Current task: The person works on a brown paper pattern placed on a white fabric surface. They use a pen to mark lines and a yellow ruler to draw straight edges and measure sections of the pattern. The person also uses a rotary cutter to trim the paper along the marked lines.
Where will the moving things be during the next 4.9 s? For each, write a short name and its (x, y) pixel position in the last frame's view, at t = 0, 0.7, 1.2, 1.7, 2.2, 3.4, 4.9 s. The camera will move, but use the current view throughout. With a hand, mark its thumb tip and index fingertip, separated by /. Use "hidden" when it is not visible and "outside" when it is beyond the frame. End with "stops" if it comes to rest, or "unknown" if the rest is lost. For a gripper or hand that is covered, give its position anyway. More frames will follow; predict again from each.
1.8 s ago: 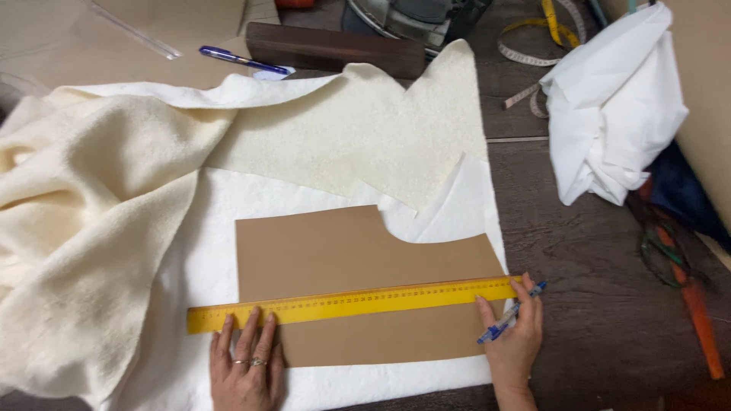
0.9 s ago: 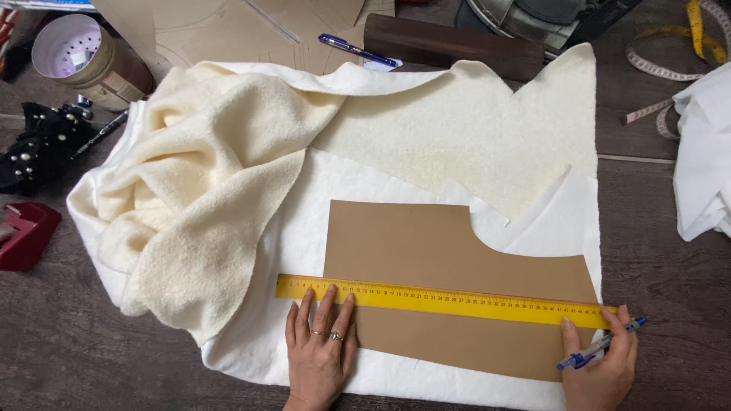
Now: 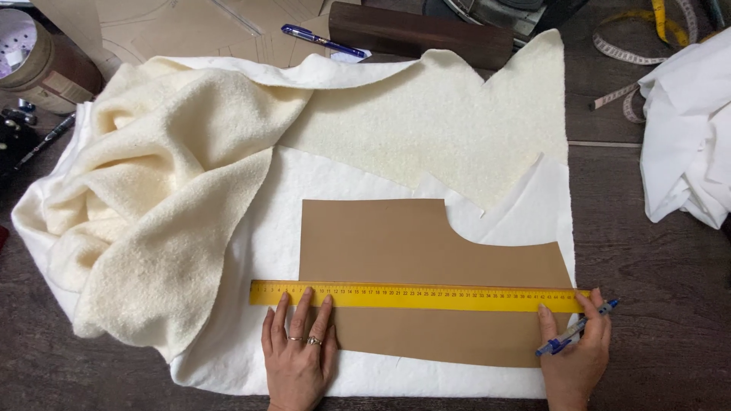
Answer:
yellow ruler: (420, 297) (407, 297) stops
left hand: (333, 326)/(329, 299) (354, 337)/(340, 294) (355, 340)/(352, 296) (353, 341)/(353, 296) (354, 342)/(353, 297) (354, 342)/(353, 296) (389, 375)/(395, 302)

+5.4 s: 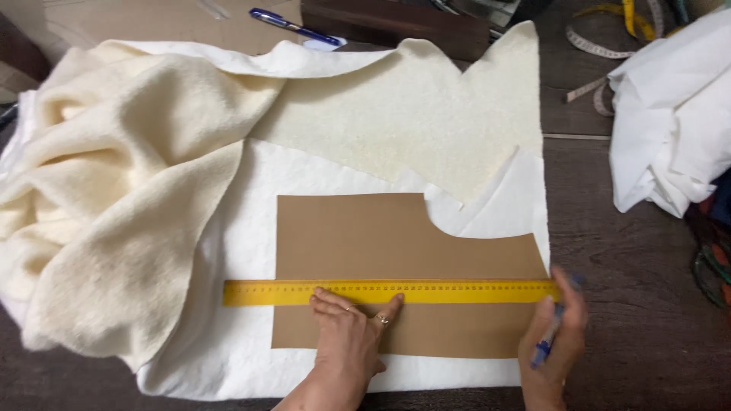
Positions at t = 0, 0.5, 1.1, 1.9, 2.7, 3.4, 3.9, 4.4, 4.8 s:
yellow ruler: (394, 292) (407, 290) (403, 291) (386, 294) (394, 293) (404, 339) (407, 335) (421, 310) (424, 303)
blue and white pen with grey grip: (555, 323) (309, 280) (299, 280) (545, 281) (591, 279) (634, 367) (579, 341) (462, 291) (415, 262)
left hand: (387, 367)/(400, 294) (381, 351)/(361, 292) (385, 365)/(366, 304) (384, 377)/(395, 295) (384, 376)/(393, 296) (348, 337)/(340, 336) (361, 332)/(338, 325) (330, 286)/(330, 266) outside
right hand: (552, 301)/(559, 272) (288, 285)/(275, 281) (282, 285)/(271, 284) (518, 284)/(509, 278) (565, 279)/(554, 277) (616, 338)/(605, 317) (541, 330)/(555, 300) (438, 296)/(455, 256) (408, 272)/(407, 234)

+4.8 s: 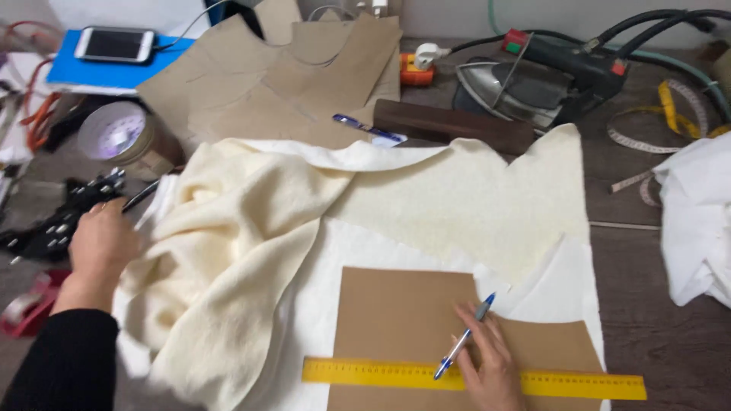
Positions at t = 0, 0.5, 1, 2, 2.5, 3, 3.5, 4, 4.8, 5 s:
yellow ruler: (474, 378) (465, 370) (465, 370) (466, 374) (466, 369) (464, 369) (460, 367) (457, 365) (461, 367) (464, 366)
blue and white pen with grey grip: (465, 336) (440, 229) (422, 201) stops
black pen with silver tip: (137, 198) hidden hidden (624, 410) (620, 408) (620, 406) (615, 404) (624, 405) stops
left hand: (122, 222)/(126, 209) (128, 218)/(125, 213) (283, 336)/(291, 333) (365, 399)/(362, 369) (363, 397)/(357, 362) stops
right hand: (457, 344)/(457, 307) (441, 236)/(443, 220) (383, 330)/(367, 309) (580, 387)/(639, 379) (584, 385)/(634, 381) stops

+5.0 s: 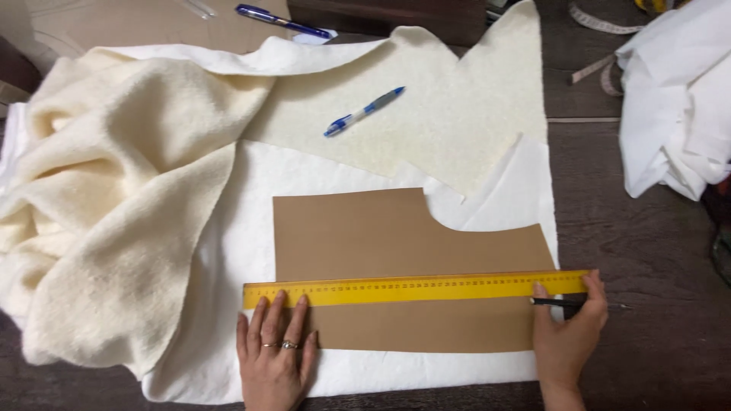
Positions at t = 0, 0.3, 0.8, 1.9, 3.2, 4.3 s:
black pen with silver tip: (578, 303) (576, 304) (577, 303) (427, 294) (359, 274) (599, 264)
left hand: (314, 332)/(303, 301) (314, 331)/(303, 300) (347, 336)/(307, 295) (375, 376)/(367, 293) (381, 373)/(362, 298) (374, 381)/(386, 289)
right hand: (542, 290)/(586, 278) (540, 289)/(587, 276) (540, 288)/(584, 276) (401, 286)/(383, 266) (340, 281)/(341, 281) (572, 265)/(563, 268)

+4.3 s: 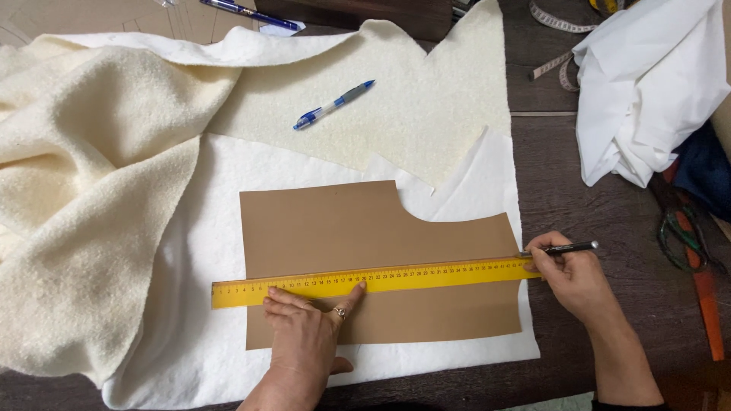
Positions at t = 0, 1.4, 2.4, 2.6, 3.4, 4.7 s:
yellow ruler: (386, 279) (399, 313) (587, 261) (581, 263) stops
brown paper bodice pattern piece: (380, 261) (380, 261) (380, 261) (380, 261) (365, 257) (374, 262)
black pen with silver tip: (560, 249) (504, 326) (605, 284) (594, 274) (595, 273) (484, 314)
left hand: (351, 374)/(361, 282) (340, 345)/(325, 302) (221, 303)/(253, 263) (232, 308)/(274, 279) (204, 281)/(216, 286) (283, 310)/(263, 286)
right hand: (536, 251)/(528, 254) (471, 326)/(478, 294) (573, 269)/(598, 255) (565, 262)/(590, 249) (564, 262)/(588, 249) (468, 304)/(457, 275)

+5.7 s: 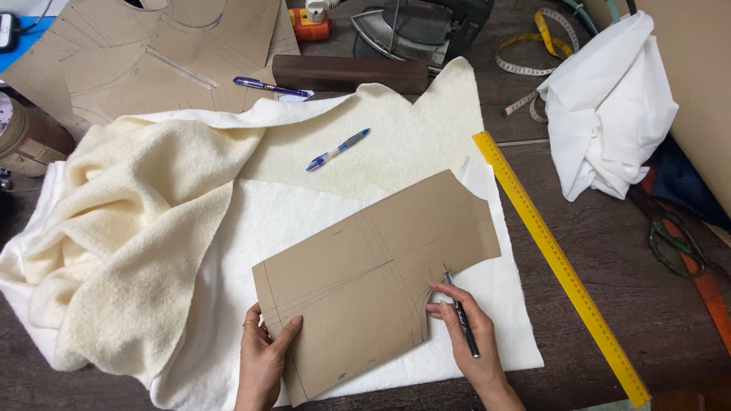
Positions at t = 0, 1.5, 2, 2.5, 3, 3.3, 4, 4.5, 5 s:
brown paper bodice pattern piece: (377, 277) (378, 276) (378, 277) (377, 276) (377, 277) (377, 281) (379, 305) (400, 339) (350, 311)
black pen with silver tip: (461, 313) (453, 315) (452, 314) (451, 315) (450, 318) (451, 319) (532, 343) (559, 302) (509, 327)
left hand: (296, 319)/(276, 300) (355, 249)/(340, 229) (354, 226)/(347, 219) (352, 223)/(347, 221) (351, 225)/(348, 219) (359, 221)/(351, 219) (394, 262)/(398, 266) (432, 318)/(428, 323) (431, 350)/(423, 353)
right hand: (445, 306)/(436, 285) (437, 307)/(427, 292) (436, 305)/(425, 291) (434, 307)/(423, 294) (436, 311)/(425, 298) (435, 311)/(423, 299) (502, 331)/(482, 308) (526, 308)/(500, 301) (498, 329)/(479, 332)

